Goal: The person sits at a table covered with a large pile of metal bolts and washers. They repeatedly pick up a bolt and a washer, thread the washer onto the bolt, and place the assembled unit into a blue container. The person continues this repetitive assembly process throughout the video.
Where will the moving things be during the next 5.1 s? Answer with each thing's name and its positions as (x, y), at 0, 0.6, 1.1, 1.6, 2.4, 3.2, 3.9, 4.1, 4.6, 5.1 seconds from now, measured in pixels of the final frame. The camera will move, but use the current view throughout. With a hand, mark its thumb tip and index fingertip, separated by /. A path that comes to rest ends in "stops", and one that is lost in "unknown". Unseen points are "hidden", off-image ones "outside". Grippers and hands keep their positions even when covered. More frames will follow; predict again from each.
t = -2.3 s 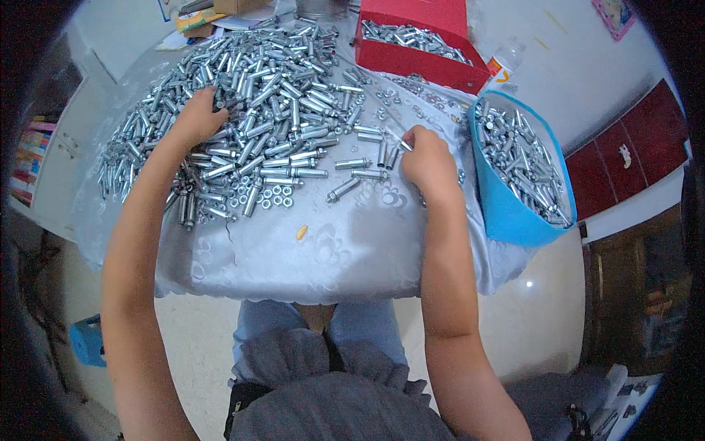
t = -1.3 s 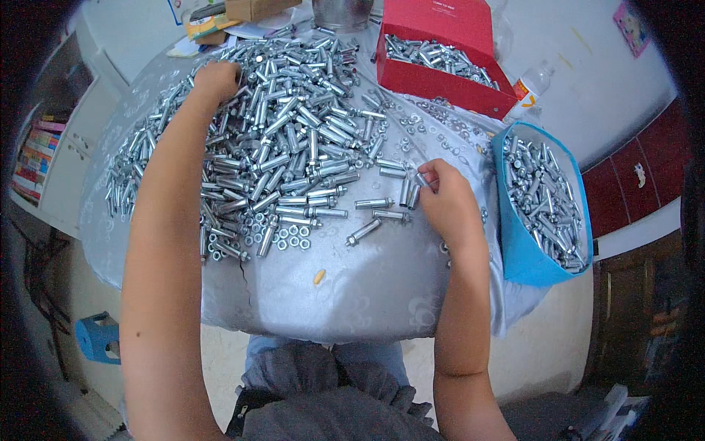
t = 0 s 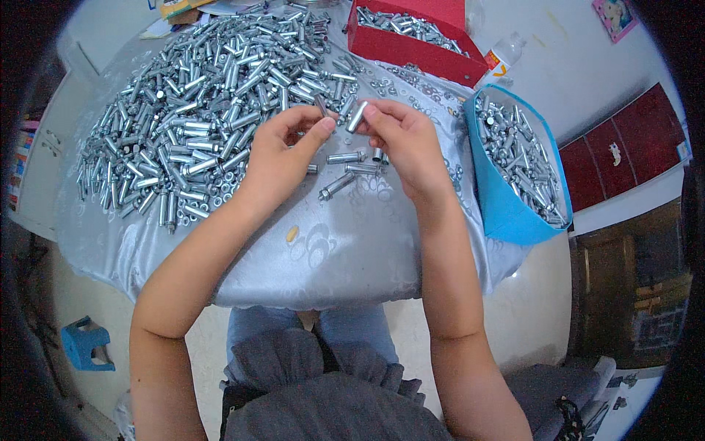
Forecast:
threaded metal bolt: (322, 107) (305, 109) (322, 103) (345, 114) (327, 116) (323, 113) hidden hidden hidden (330, 127)
small metal washer: hidden hidden hidden hidden hidden hidden hidden (408, 122) (392, 104) (336, 128)
left hand: (329, 125)/(329, 123) (324, 117)/(308, 99) (311, 106)/(311, 84) (334, 122)/(341, 118) (316, 111)/(329, 125) (312, 109)/(325, 123) (317, 108)/(327, 126) (316, 112)/(327, 128) (321, 115)/(330, 129) (322, 123)/(326, 141)
right hand: (367, 112)/(358, 107) (368, 110)/(361, 107) (370, 105)/(365, 104) (369, 106)/(363, 103) (433, 104)/(436, 105) (419, 122)/(422, 107) (413, 123)/(409, 118) (413, 127)/(413, 123) (395, 104)/(393, 109) (339, 118)/(335, 120)

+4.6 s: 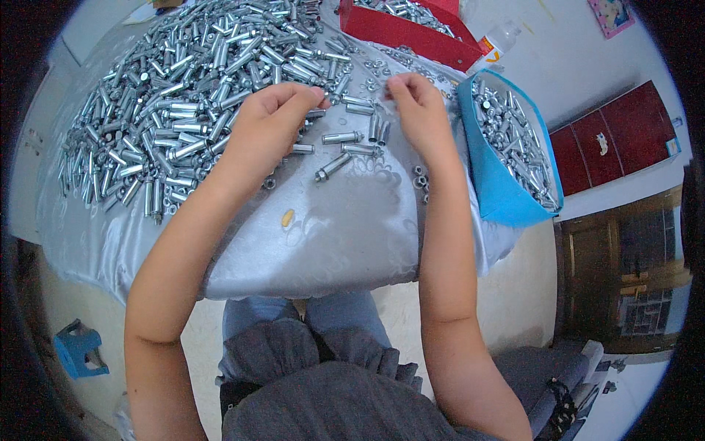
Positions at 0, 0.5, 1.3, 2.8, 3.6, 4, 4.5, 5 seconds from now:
threaded metal bolt: hidden (328, 104) hidden hidden hidden hidden (274, 84) (278, 85)
small metal washer: (388, 84) (333, 105) (329, 101) (335, 109) hidden hidden hidden hidden
metal hex nut: hidden hidden hidden hidden hidden hidden (269, 181) (283, 176)
left hand: (318, 92)/(325, 108) (319, 100)/(322, 119) (322, 93)/(326, 119) (329, 100)/(323, 123) (328, 95)/(325, 119) (303, 78)/(316, 94) (281, 66)/(293, 81) (286, 68)/(297, 84)
right hand: (390, 83)/(388, 88) (337, 95)/(332, 98) (336, 106)/(335, 98) (343, 112)/(336, 107) (330, 114)/(330, 105) (317, 117)/(322, 101) (282, 192)/(279, 176) (294, 181)/(293, 163)

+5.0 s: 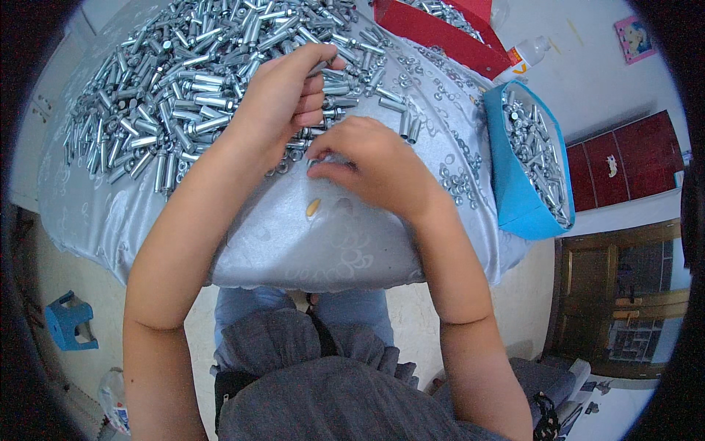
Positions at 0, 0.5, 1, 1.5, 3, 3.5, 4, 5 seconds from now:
metal anchor sleeve: hidden hidden (343, 97) (342, 97) (349, 107) (348, 105) (356, 113) (345, 99)
threaded metal bolt: (318, 67) (351, 90) (349, 97) (348, 97) (353, 107) (355, 107) (361, 114) (351, 99)
small metal washer: hidden hidden (354, 97) (352, 97) hidden (358, 107) (365, 115) (356, 100)
metal hex nut: (312, 163) (366, 88) (361, 98) (361, 96) (363, 108) (369, 109) (375, 119) (365, 100)
left hand: (330, 51)/(338, 69) (350, 75)/(354, 103) (343, 58)/(341, 84) (343, 58)/(338, 89) (358, 67)/(342, 97) (357, 68)/(342, 96) (366, 75)/(351, 99) (355, 60)/(347, 92)
right hand: (323, 169)/(324, 151) (372, 102)/(370, 82) (369, 108)/(369, 88) (363, 107)/(362, 97) (368, 109)/(365, 127) (362, 116)/(369, 116) (377, 99)/(374, 150) (364, 122)/(376, 92)

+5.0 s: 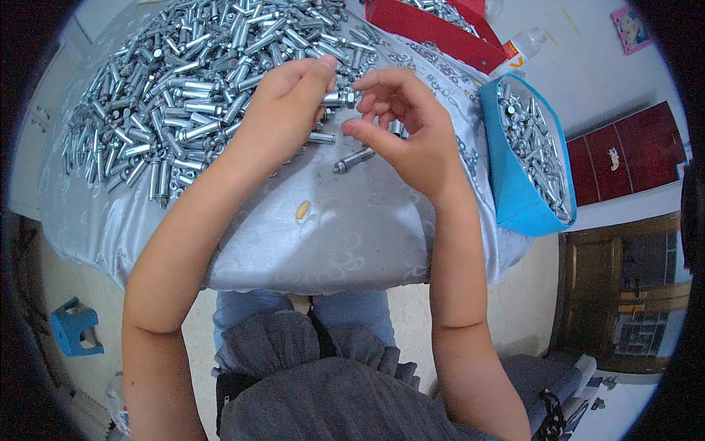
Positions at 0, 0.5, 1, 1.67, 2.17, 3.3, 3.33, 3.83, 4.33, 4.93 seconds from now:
metal anchor sleeve: (331, 99) (339, 110) (340, 105) (340, 112) hidden hidden hidden hidden hidden hidden
threaded metal bolt: (337, 99) (344, 110) (345, 106) (341, 112) (364, 94) hidden hidden hidden hidden hidden
metal hex nut: (351, 99) (358, 111) (356, 107) (348, 112) (369, 92) hidden hidden hidden hidden hidden
metal anchor sleeve: hidden hidden hidden hidden hidden (405, 129) (405, 129) (417, 117) (415, 115) (412, 116)
left hand: (338, 59)/(333, 92) (343, 70)/(340, 109) (340, 70)/(334, 101) (349, 80)/(347, 104) (359, 85)/(357, 110) (281, 45)/(286, 45) (266, 47)/(268, 41) (214, 64)/(207, 54) (206, 54)/(208, 51) (198, 65)/(200, 60)
right hand: (350, 122)/(362, 91) (351, 120)/(367, 108) (348, 119)/(365, 148) (347, 112)/(359, 132) (388, 71)/(382, 127) (404, 120)/(422, 116) (403, 123)/(420, 117) (409, 125)/(417, 116) stops

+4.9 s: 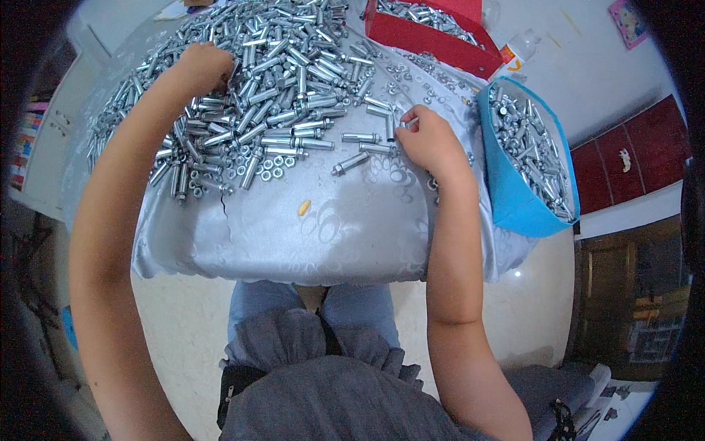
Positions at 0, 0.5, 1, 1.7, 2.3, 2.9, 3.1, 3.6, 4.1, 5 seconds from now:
metal anchor sleeve: (410, 123) (409, 123) (407, 123) (376, 110) (366, 99) hidden hidden hidden hidden hidden
threaded metal bolt: hidden hidden (240, 81) (306, 87) (345, 105) (340, 104) (338, 104) (334, 103) (336, 112) (340, 112)
left hand: (214, 81)/(216, 77) (226, 95)/(222, 88) (238, 115)/(221, 102) (311, 57)/(322, 53) (349, 108)/(348, 107) (351, 105)/(349, 112) (359, 105)/(356, 120) (332, 86)/(339, 103) (335, 102)/(332, 103) (338, 107)/(335, 109)
right hand: (403, 132)/(411, 122) (400, 132)/(408, 123) (400, 131)/(407, 122) (381, 107)/(375, 97) (384, 95)/(379, 90) (348, 124)/(349, 111) (343, 129)/(343, 110) (420, 85)/(421, 76) (441, 105)/(458, 92) (427, 103)/(433, 86)

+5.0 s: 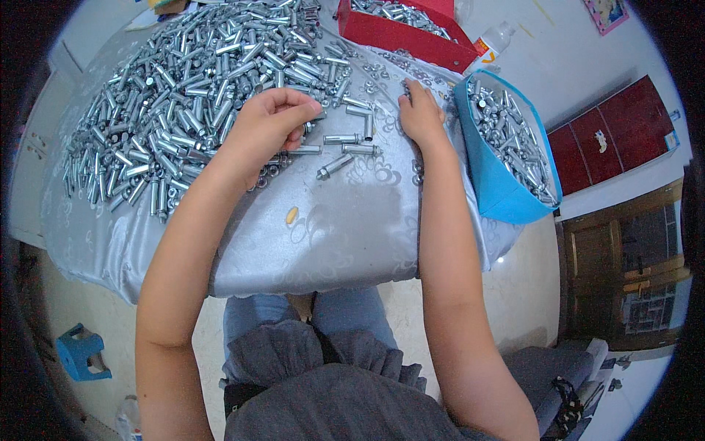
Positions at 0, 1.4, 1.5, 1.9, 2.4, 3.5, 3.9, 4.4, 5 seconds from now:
right hand: (403, 100)/(408, 82) (405, 98)/(406, 94) (403, 98)/(403, 94) (399, 95)/(401, 93) (396, 97)/(400, 96) (406, 95)/(407, 91) (400, 100)/(403, 97) (402, 102)/(405, 101) (400, 105)/(407, 104)

